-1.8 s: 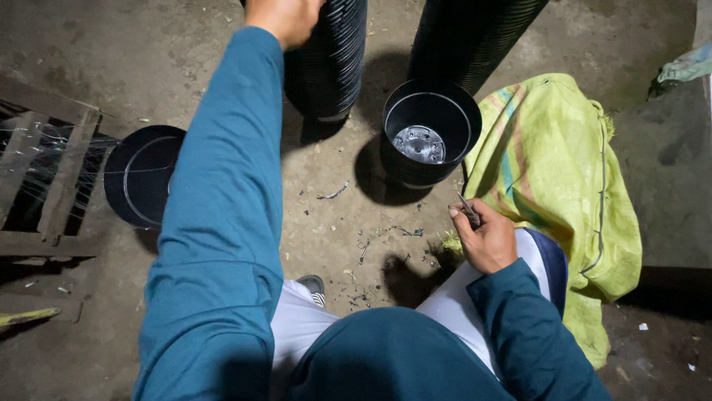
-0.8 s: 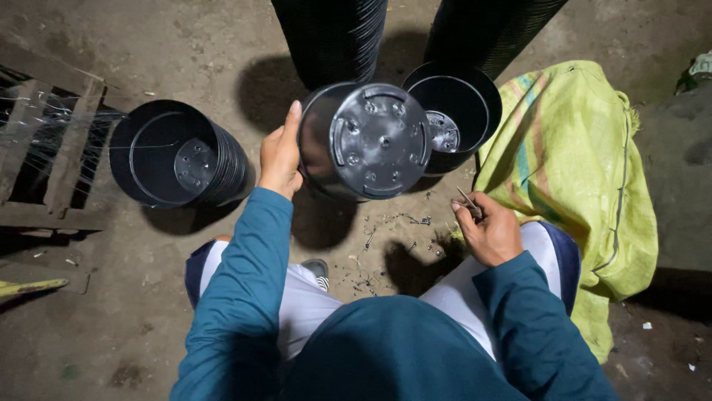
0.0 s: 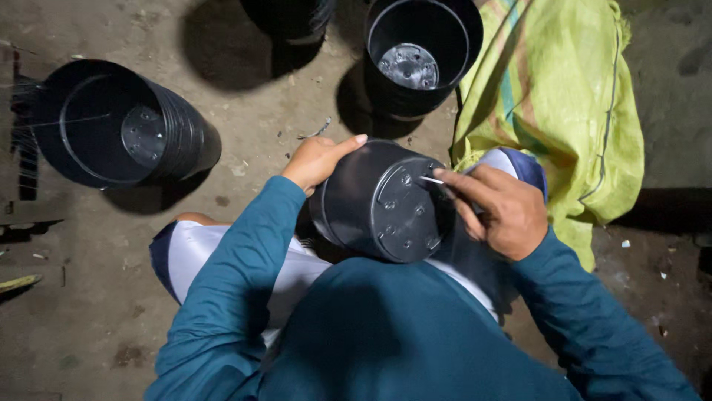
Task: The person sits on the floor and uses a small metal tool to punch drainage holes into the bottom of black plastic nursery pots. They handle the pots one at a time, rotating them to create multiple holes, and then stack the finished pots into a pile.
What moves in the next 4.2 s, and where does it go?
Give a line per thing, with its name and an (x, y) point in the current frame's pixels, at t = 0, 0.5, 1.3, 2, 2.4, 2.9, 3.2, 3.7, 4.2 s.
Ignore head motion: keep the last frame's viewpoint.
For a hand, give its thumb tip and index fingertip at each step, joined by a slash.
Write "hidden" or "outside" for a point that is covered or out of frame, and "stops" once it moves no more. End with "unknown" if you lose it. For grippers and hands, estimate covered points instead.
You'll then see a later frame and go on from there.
black plastic nursery pot: (378, 200) (381, 207) (383, 209) (394, 203) (393, 200) (397, 203) (394, 208) (391, 208) (385, 207)
small metal blade tool: (438, 183) (431, 187) (447, 214) (462, 223) (447, 216) (445, 224) (457, 206) (470, 208) (461, 199)
left hand: (361, 142)/(347, 169) (371, 146)/(341, 172) (375, 149)/(339, 165) (358, 153)/(330, 176) (363, 154)/(331, 175) (368, 158)/(334, 183) (363, 157)/(331, 183) (361, 157)/(330, 185) (351, 156)/(341, 184)
right hand: (456, 200)/(441, 173) (467, 203)/(437, 175) (461, 220)/(452, 215) (467, 235)/(459, 244) (458, 223)/(455, 233) (479, 252)/(454, 213) (483, 224)/(472, 201) (473, 206)/(479, 219) (491, 218)/(468, 192)

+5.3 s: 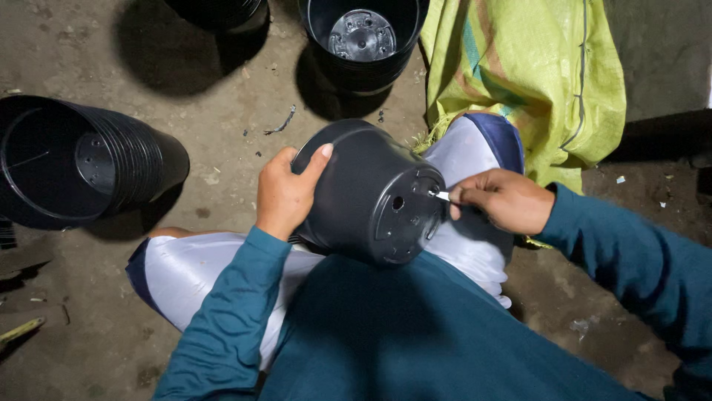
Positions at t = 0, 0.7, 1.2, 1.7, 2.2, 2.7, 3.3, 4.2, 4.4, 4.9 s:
small metal blade tool: (445, 196) (449, 190) (460, 194) (455, 178) (452, 209) (436, 210) (438, 208) (456, 243) (466, 227) (449, 230)
left hand: (327, 149)/(300, 177) (323, 148)/(298, 179) (310, 157)/(295, 190) (307, 145)/(318, 165) (317, 138)/(316, 164) (318, 139)/(320, 164) (324, 145)/(325, 171) (313, 156)/(306, 182) (312, 156)/(304, 185) (316, 153)/(301, 187)
right hand: (457, 192)/(452, 209) (462, 198)/(461, 200) (456, 200)/(456, 210) (466, 189)/(458, 174) (481, 225)/(452, 200) (485, 218)/(439, 200) (477, 221)/(442, 196) (464, 233)/(447, 255) (486, 236)/(474, 243) (466, 248)/(461, 231)

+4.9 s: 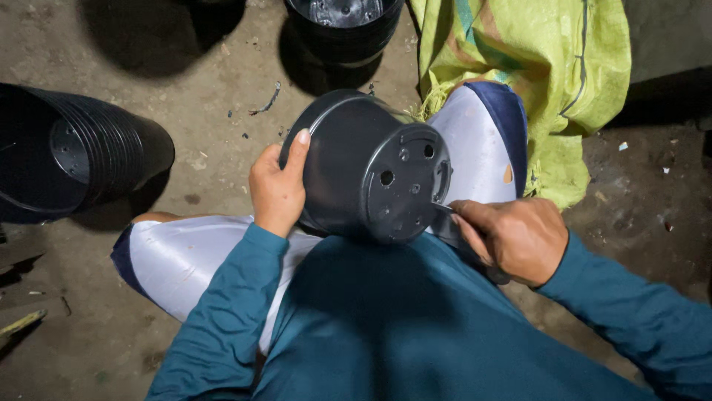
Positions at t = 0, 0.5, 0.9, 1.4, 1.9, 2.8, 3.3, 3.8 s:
black plastic nursery pot: (366, 167) (364, 166) (367, 163) (370, 165) (367, 161) (371, 162) (369, 161) (327, 23)
small metal blade tool: (445, 208) (460, 175) (407, 209) (397, 203) (424, 219) (421, 228) (449, 183) (495, 136)
left hand: (303, 136)/(291, 172) (300, 126)/(293, 166) (307, 118)/(296, 159) (312, 122)/(295, 161) (308, 124)/(290, 161) (312, 129)/(295, 164) (307, 126)/(296, 165) (294, 63)/(285, 59)
right hand: (463, 225)/(457, 209) (491, 203)/(469, 171) (452, 229)/(416, 204) (447, 210)/(407, 187) (434, 220)/(435, 234) (449, 249)/(439, 228) (500, 202)/(461, 169) (497, 148)/(495, 121)

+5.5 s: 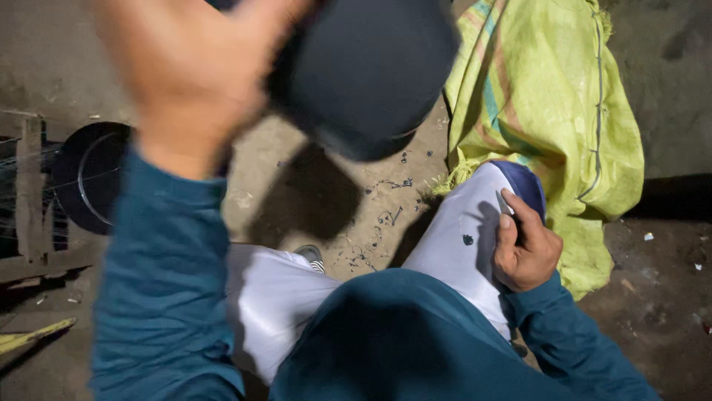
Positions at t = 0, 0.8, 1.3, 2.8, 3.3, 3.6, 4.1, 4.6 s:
black plastic nursery pot: (358, 69) (399, 190) (400, 190) (394, 187) (396, 182) (397, 181) (399, 187) (396, 187)
small metal blade tool: (504, 205) (469, 178) (475, 175) (465, 238) (476, 215) (478, 209) (482, 202) (475, 182)
left hand: (297, 20)/outside (361, 132)/(354, 150) (365, 135)/(351, 153) (350, 173)/(330, 178) (350, 175)/(331, 177) (353, 176)/(332, 178) (357, 168)/(337, 178) (350, 157)/(339, 171)
right hand: (508, 214)/(508, 192) (493, 194)/(481, 171) (512, 196)/(485, 166) (475, 237)/(460, 250) (495, 225)/(478, 233) (489, 212)/(469, 227) (506, 242)/(484, 205) (459, 200)/(468, 187)

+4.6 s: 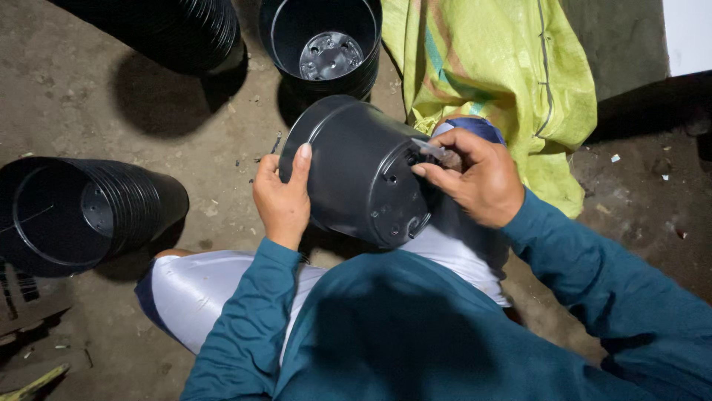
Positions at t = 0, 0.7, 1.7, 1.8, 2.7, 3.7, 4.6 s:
black plastic nursery pot: (358, 172) (357, 168) (353, 175) (353, 177) (358, 161) (362, 159) (358, 151)
small metal blade tool: (434, 151) (429, 150) (435, 181) (435, 189) (456, 183) (413, 182) (401, 174)
left hand: (304, 150)/(296, 166) (293, 137)/(296, 161) (297, 152)/(290, 166) (295, 156)/(288, 169) (301, 187)/(286, 184) (301, 125)/(286, 162) (305, 113)/(289, 145)
right hand: (421, 173)/(428, 157) (457, 170)/(441, 146) (446, 183)/(437, 192) (443, 187)/(428, 202) (472, 178)/(446, 193) (442, 204)/(421, 175) (433, 188)/(422, 166)

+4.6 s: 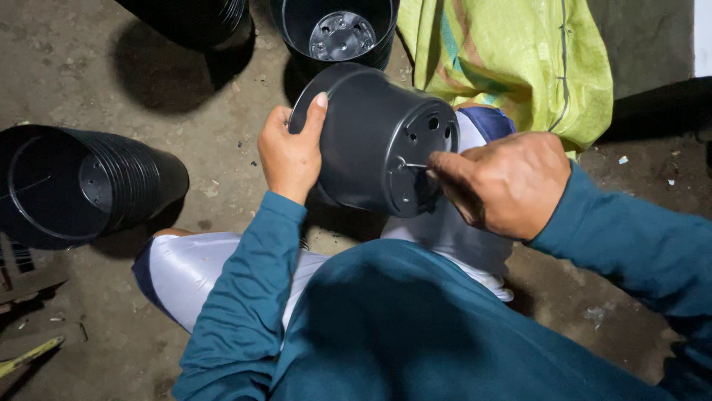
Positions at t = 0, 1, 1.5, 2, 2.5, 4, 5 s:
black plastic nursery pot: (373, 140) (372, 117) (374, 132) (378, 135) (377, 135) (376, 122) (380, 125)
small metal blade tool: (418, 166) (457, 174) (459, 190) (436, 176) (432, 181) (442, 219) (435, 199)
left hand: (322, 98)/(302, 131) (312, 109)/(299, 132) (308, 105)/(305, 140) (314, 96)/(303, 137) (315, 91)/(304, 132) (314, 91)/(301, 117) (318, 97)/(306, 126)
right hand: (450, 181)/(440, 159) (435, 191)/(438, 189) (442, 200)/(444, 211) (456, 197)/(440, 169) (464, 200)/(438, 174) (449, 212)/(440, 233) (465, 225)/(448, 193)

